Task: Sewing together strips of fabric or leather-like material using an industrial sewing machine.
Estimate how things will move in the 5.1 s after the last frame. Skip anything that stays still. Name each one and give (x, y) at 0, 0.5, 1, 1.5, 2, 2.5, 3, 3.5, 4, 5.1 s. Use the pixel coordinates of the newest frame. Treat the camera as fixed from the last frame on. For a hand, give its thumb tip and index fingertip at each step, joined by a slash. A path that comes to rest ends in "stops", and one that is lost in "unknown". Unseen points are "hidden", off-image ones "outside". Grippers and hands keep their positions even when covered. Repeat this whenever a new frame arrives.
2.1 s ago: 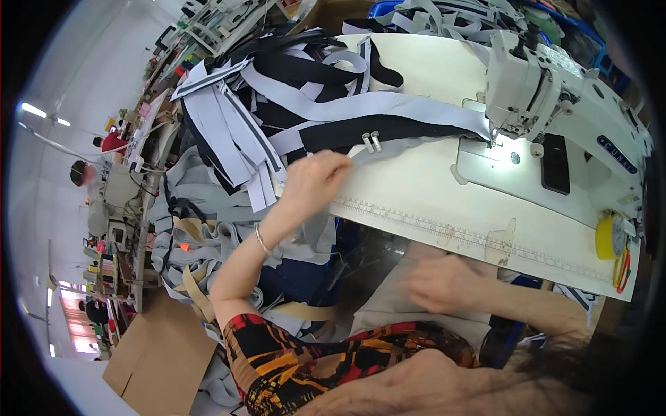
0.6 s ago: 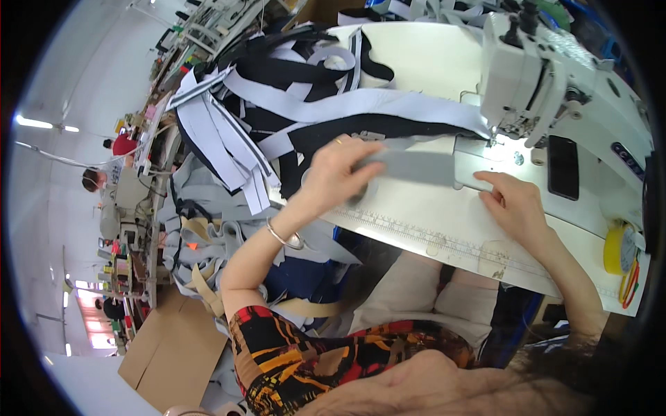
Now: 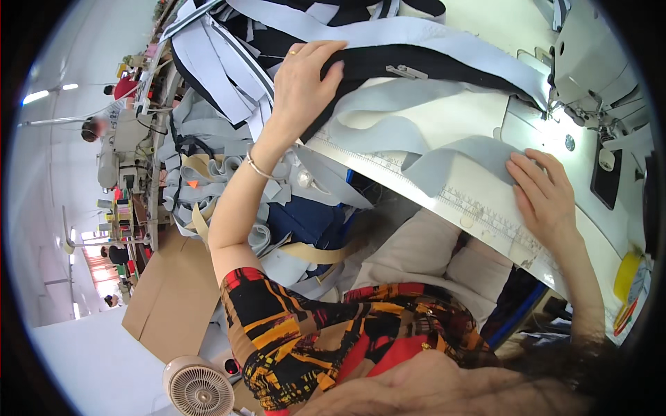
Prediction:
grey fabric strip: (401, 135) (416, 125) (415, 114) (394, 72) (415, 76) (416, 78) (412, 81) (415, 88) (406, 85) (403, 83)
black strip with metal clips: (401, 62) (398, 59) (454, 101) (472, 113) (447, 81) (448, 82) (452, 83) (475, 93) (488, 103) (489, 104)
white strip with dark velcro patch: (390, 31) (390, 31) (390, 31) (390, 31) (390, 31) (390, 31) (390, 31) (390, 31) (390, 31) (337, 51)
left hand: (347, 71)/(347, 44) (320, 69)/(332, 36) (481, 183)/(501, 178) (468, 131)/(501, 127) (497, 132)/(523, 134) (502, 136)/(530, 137) (504, 143)/(529, 136) (514, 149)/(540, 142) (232, 26)/(229, 20) (170, 28)/(167, 26)
right hand: (519, 188)/(515, 164) (540, 187)/(541, 165) (527, 179)/(529, 157) (533, 169)/(535, 155) (529, 176)/(533, 169) (534, 178)/(538, 178) (537, 178)/(541, 178) (545, 170)/(545, 153) (545, 163)/(545, 147) (545, 163)/(546, 148)

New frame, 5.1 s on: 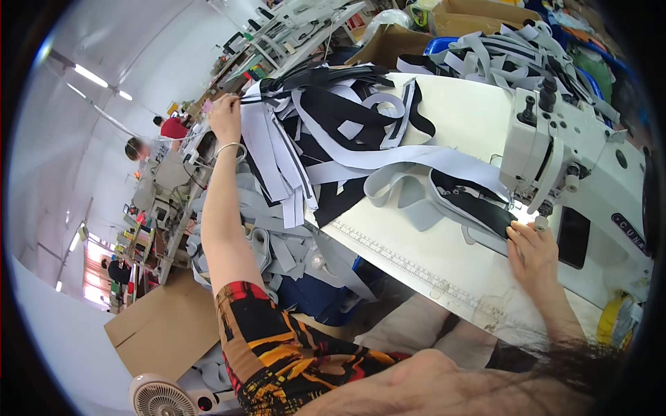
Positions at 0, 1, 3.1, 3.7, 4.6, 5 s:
grey fabric strip: (401, 187) (400, 185) (417, 214) (421, 214) (427, 215) hidden
black strip with metal clips: (470, 202) (481, 211) (469, 192) (473, 202) (477, 215) (489, 212)
white strip with dark velcro patch: (359, 158) (430, 181) (411, 198) (400, 176) (403, 176) (413, 167)
left hand: (240, 101)/(237, 97) (455, 236)/(482, 236) (479, 232)/(503, 228) (497, 215)/(483, 199) (496, 204)/(498, 187) (483, 196)/(487, 181)

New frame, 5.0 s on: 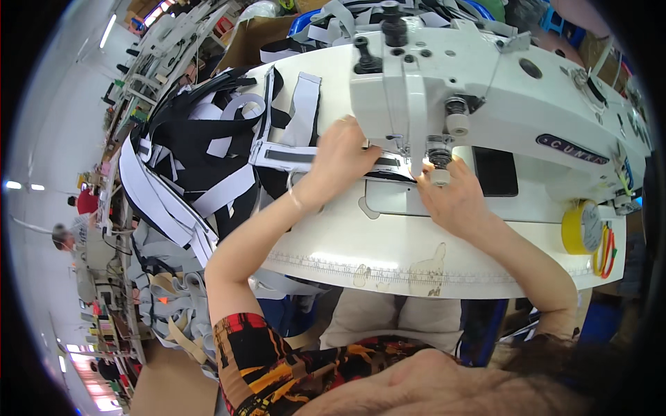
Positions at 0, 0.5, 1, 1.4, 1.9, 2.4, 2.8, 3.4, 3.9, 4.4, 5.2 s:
grey fabric strip: hidden hidden hidden (303, 186) (303, 172) (304, 171) (304, 171) (306, 171) hidden hidden hidden
black strip with metal clips: (385, 177) (378, 174) (396, 178) (401, 187) hidden hidden hidden hidden hidden hidden hidden
white strip with dark velcro patch: (297, 158) (297, 141) (298, 145) (303, 157) (298, 143) (299, 151) (298, 142) (305, 140) (285, 127) hidden hidden
left hand: (373, 162)/(373, 145) (350, 173)/(362, 162) (373, 182)/(384, 172) (377, 191)/(389, 182) (382, 169)/(392, 164) (380, 178)/(391, 174) (383, 168)/(393, 165) (384, 164)/(392, 157) (334, 115)/(339, 90) (284, 78)/(286, 48) (265, 161)/(269, 150)
right hand: (426, 190)/(427, 184) (420, 190)/(413, 176) (422, 192)/(416, 181) (424, 196)/(413, 182) (452, 158)/(461, 149) (446, 153)/(461, 154) (425, 188)/(435, 187) (424, 192)/(425, 189) (430, 190)/(424, 184) stops

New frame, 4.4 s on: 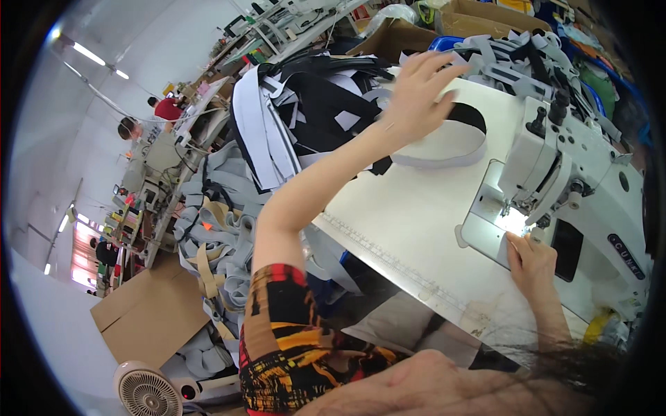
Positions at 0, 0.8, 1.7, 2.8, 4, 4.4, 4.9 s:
white strip with black backing: (468, 146) (468, 146) (470, 187) (461, 192) (461, 192) (461, 192) (460, 158)
grey fabric strip: hidden hidden hidden hidden (415, 193) (426, 224) (415, 207)
left hand: (447, 90)/(462, 67) (395, 150)/(405, 144) (415, 246)/(435, 239) (319, 245)/(330, 239) (343, 128)/(334, 126) (431, 197)/(458, 194) (430, 150)/(442, 141)
right hand: (513, 243)/(512, 235) (516, 244)/(514, 237) (524, 242)/(521, 232) (533, 245)/(530, 233) (494, 285)/(484, 262) (489, 274)/(492, 260) (476, 274)/(482, 259)

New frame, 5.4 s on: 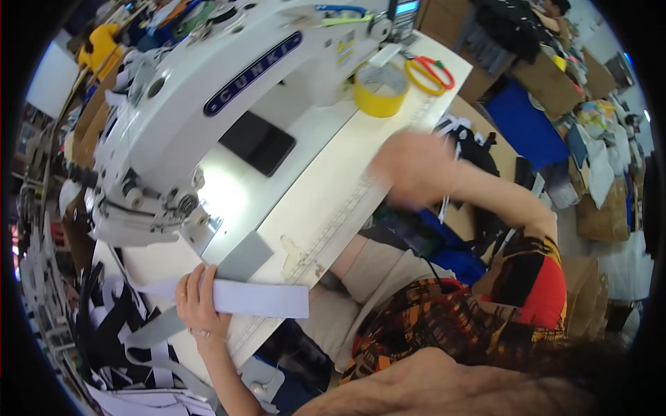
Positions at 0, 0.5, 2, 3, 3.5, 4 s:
white strip with black backing: (245, 298) (219, 281) (206, 312) (212, 287) (211, 276) (223, 296)
black strip with metal clips: hidden (519, 220) (257, 222) (217, 265) (210, 256) (212, 276)
left hand: (221, 292)/(209, 268) (202, 292)/(200, 274) (200, 305)/(185, 288) (206, 293)/(199, 266) (208, 284)/(204, 258) (217, 305)/(205, 280)
right hand: (400, 188)/(389, 178) (529, 204)/(533, 207) (229, 270)/(200, 284) (259, 250)/(235, 257) (273, 245)/(250, 247) (271, 241)/(252, 240)

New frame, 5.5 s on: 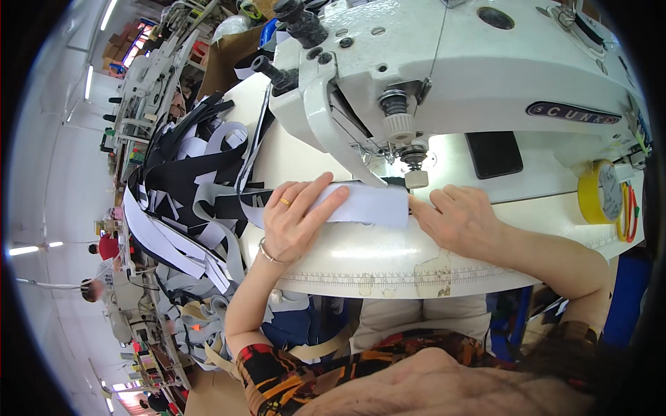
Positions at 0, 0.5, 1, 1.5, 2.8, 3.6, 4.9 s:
white strip with black backing: (349, 204) (288, 214) (293, 212) (293, 212) (295, 213) (329, 210) (296, 201)
grey fabric strip: (208, 196) (208, 198) (208, 196) (209, 198) (207, 202) (202, 210) (201, 209)
black strip with metal clips: (255, 200) (283, 195) (284, 194) (285, 194) (281, 197) (262, 205) (266, 196)
left hand: (328, 217)/(346, 187) (367, 212)/(394, 195) (375, 212)/(396, 198) (374, 209)/(396, 195) (386, 214)/(402, 199) (379, 182)/(366, 181) (380, 162)/(371, 158)
right hand: (428, 218)/(409, 198) (431, 217)/(414, 198) (426, 230)/(414, 215) (413, 238)/(410, 215) (416, 237)/(412, 216) (429, 215)/(413, 198) (427, 200)/(414, 184)

